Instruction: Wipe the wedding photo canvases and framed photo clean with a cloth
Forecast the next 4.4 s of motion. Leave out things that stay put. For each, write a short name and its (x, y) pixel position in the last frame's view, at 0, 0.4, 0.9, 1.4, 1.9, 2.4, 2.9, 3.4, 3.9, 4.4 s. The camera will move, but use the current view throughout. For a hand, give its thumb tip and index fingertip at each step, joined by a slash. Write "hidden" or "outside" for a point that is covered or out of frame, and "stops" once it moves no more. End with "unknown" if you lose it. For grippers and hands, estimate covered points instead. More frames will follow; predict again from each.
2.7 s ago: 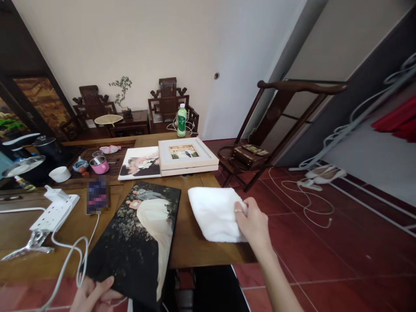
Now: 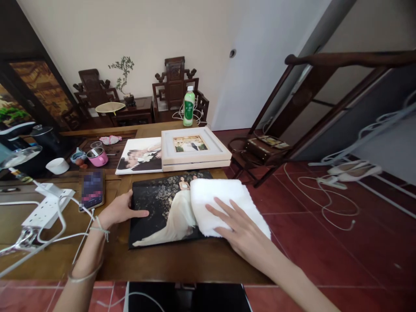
folded white cloth: (226, 208) (223, 203) (219, 194) (208, 189) (210, 200) (216, 210) (220, 222) (213, 198) (214, 209) (214, 209)
left hand: (146, 214)/(145, 196) (146, 210)/(140, 198) (153, 213)/(154, 194) (145, 215)/(148, 198) (143, 210)/(146, 193) (144, 211)/(146, 193) (143, 211)/(144, 195) (143, 212)/(144, 196) (143, 212)/(143, 195) (138, 210)/(142, 194)
right hand: (227, 227)/(216, 235) (234, 223)/(217, 227) (230, 214)/(212, 218) (217, 207)/(199, 209) (219, 220)/(201, 224) (228, 232)/(211, 238) (234, 250)/(212, 252) (228, 222)/(204, 216) (227, 233)/(205, 232) (227, 231)/(203, 230)

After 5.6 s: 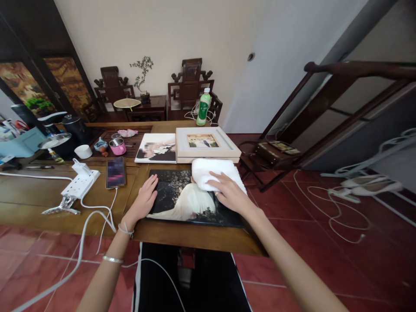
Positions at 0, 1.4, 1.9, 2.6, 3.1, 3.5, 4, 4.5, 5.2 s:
folded white cloth: (218, 176) (230, 215) (212, 182) (203, 208) (193, 183) (190, 208) (183, 183) (195, 206) (189, 172)
right hand: (222, 194)/(203, 186) (241, 241)/(222, 240) (214, 199)/(197, 195) (207, 234)/(187, 230) (191, 200)/(175, 194) (193, 235)/(174, 231) (176, 199)/(162, 193) (205, 229)/(184, 227) (190, 184)/(176, 181)

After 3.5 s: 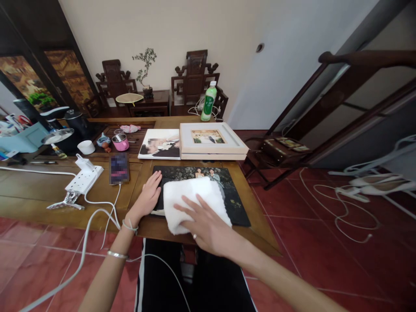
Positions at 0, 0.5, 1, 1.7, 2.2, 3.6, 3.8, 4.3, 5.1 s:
folded white cloth: (195, 205) (188, 180) (200, 203) (194, 168) (242, 195) (235, 201) (226, 172) (243, 221) (227, 182)
right hand: (198, 232)/(178, 228) (181, 195)/(166, 189) (211, 226)/(189, 224) (195, 181)/(180, 177) (251, 220)/(237, 221) (250, 227)/(232, 227) (232, 189)/(216, 186) (262, 253)/(250, 259) (234, 203)/(219, 202)

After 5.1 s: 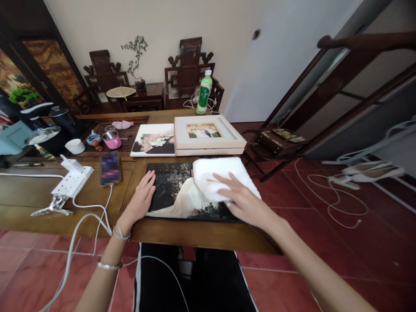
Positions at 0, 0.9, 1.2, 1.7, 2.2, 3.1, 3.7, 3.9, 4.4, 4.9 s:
folded white cloth: (224, 179) (223, 173) (239, 220) (216, 166) (237, 222) (216, 204) (202, 168) (201, 169) (205, 207) (195, 167)
right hand: (231, 202)/(215, 201) (229, 192)/(214, 189) (254, 253)/(243, 260) (220, 183)/(205, 179) (251, 256)/(239, 263) (223, 233)/(205, 234) (202, 185)/(187, 180) (200, 186)/(187, 182) (213, 236)/(195, 236) (193, 184)/(178, 179)

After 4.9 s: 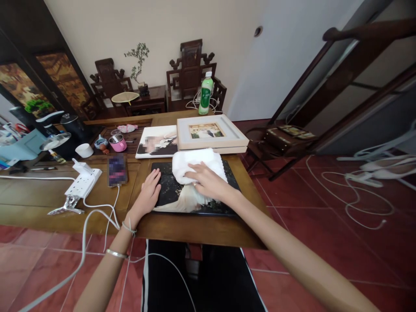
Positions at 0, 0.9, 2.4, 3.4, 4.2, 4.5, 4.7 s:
folded white cloth: (198, 166) (195, 171) (191, 191) (206, 178) (199, 182) (170, 162) (176, 162)
right hand: (197, 183)/(183, 178) (196, 189)/(181, 184) (198, 214)/(179, 213) (207, 198)/(190, 195) (206, 201)/(187, 199) (168, 172)/(155, 170) (175, 174)/(160, 172)

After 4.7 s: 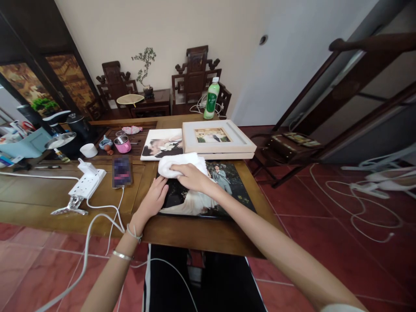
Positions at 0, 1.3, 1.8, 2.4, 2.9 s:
folded white cloth: (183, 166) (239, 190) (231, 176) (245, 213) (229, 165)
right hand: (181, 177)/(166, 175) (246, 213)/(231, 214) (236, 194)/(220, 191) (263, 245)/(249, 251) (233, 179)/(219, 177)

